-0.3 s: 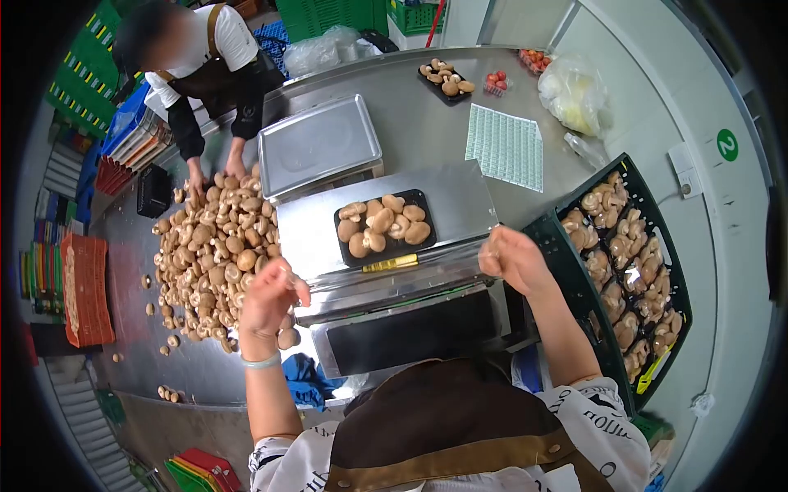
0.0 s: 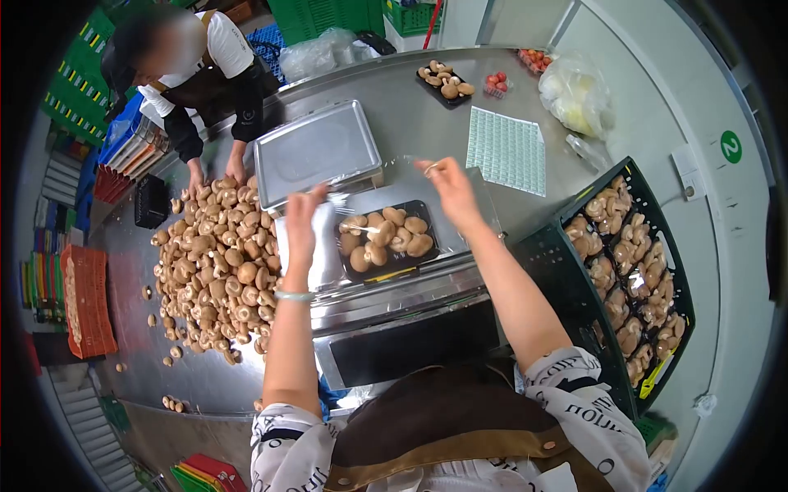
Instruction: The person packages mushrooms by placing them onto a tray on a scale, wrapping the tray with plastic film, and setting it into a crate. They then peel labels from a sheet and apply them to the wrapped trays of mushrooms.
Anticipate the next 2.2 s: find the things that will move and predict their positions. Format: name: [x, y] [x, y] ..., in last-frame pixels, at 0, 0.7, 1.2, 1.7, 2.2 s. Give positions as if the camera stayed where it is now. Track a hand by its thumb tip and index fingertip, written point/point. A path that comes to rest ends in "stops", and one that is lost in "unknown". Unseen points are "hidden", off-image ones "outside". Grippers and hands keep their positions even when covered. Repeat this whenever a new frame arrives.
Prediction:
black tray of mushrooms: [387, 240] [399, 282] [422, 353] [438, 372] [466, 367]
clear plastic wrap film: [384, 221] [399, 279] [422, 349] [438, 367] [467, 365]
left hand: [310, 194]/[313, 202] [339, 264]/[343, 282] [378, 338]/[373, 346] [363, 357]/[357, 358] [446, 341]/[451, 319]
right hand: [432, 170]/[428, 174] [434, 249]/[438, 255] [450, 321]/[459, 324] [506, 347]/[509, 343] [492, 367]/[475, 358]

